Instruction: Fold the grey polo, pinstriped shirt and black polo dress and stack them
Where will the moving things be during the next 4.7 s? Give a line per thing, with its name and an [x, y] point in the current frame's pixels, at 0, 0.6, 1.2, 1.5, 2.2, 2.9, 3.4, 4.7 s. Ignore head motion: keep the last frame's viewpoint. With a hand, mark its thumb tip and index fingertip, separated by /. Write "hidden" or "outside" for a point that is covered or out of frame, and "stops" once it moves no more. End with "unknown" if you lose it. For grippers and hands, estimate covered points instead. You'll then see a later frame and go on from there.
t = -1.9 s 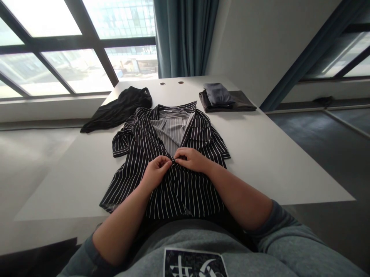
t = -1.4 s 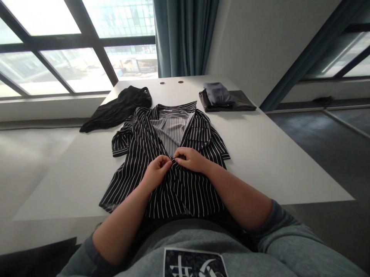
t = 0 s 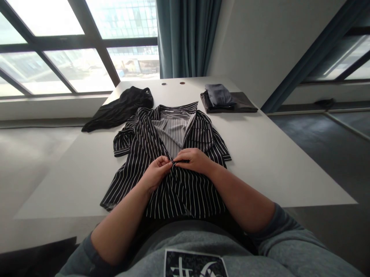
right hand: [175, 165]/[173, 164] [176, 161]/[176, 165] [175, 163]/[171, 165] [173, 163]/[172, 165] [175, 162]/[175, 165] [174, 162]/[174, 164] [175, 164]/[171, 167] [182, 153]/[178, 154]

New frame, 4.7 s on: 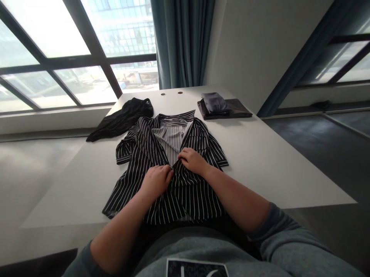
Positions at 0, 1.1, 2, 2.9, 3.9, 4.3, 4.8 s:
black and white pinstriped shirt: [174, 173] [171, 170] [172, 166] stops
left hand: [172, 170]/[170, 174] [163, 161]/[164, 160] [171, 155]/[173, 155] stops

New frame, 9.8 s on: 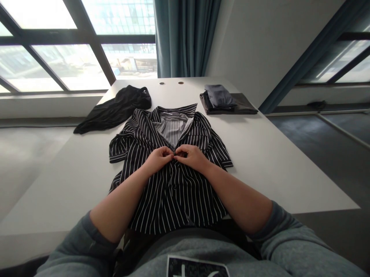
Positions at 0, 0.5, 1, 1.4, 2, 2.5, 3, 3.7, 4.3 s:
left hand: [173, 156]/[172, 156] [171, 157]/[170, 157] [173, 155]/[172, 154] [175, 156]/[174, 155] [172, 153]/[172, 153] [172, 151]/[172, 155] [163, 152]/[166, 147] [161, 142]/[163, 143] [171, 143]/[172, 141]
right hand: [175, 157]/[175, 156] [175, 158]/[174, 156] [175, 157]/[175, 155] [176, 156]/[176, 155] [175, 156]/[177, 156] [177, 154]/[177, 155] [184, 155]/[182, 156] [179, 141]/[176, 141] [177, 141]/[175, 140]

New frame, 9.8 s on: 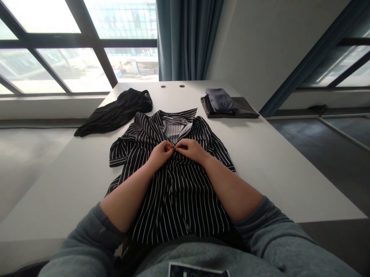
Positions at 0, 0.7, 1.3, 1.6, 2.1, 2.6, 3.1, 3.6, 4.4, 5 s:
left hand: [174, 151]/[173, 148] [171, 137]/[169, 138] [167, 138]/[169, 137] [169, 137]/[170, 137] [171, 136]/[171, 138] stops
right hand: [177, 149]/[175, 148] [177, 141]/[174, 141] [178, 138]/[175, 138] [178, 137]/[173, 137] [175, 138]/[173, 137] stops

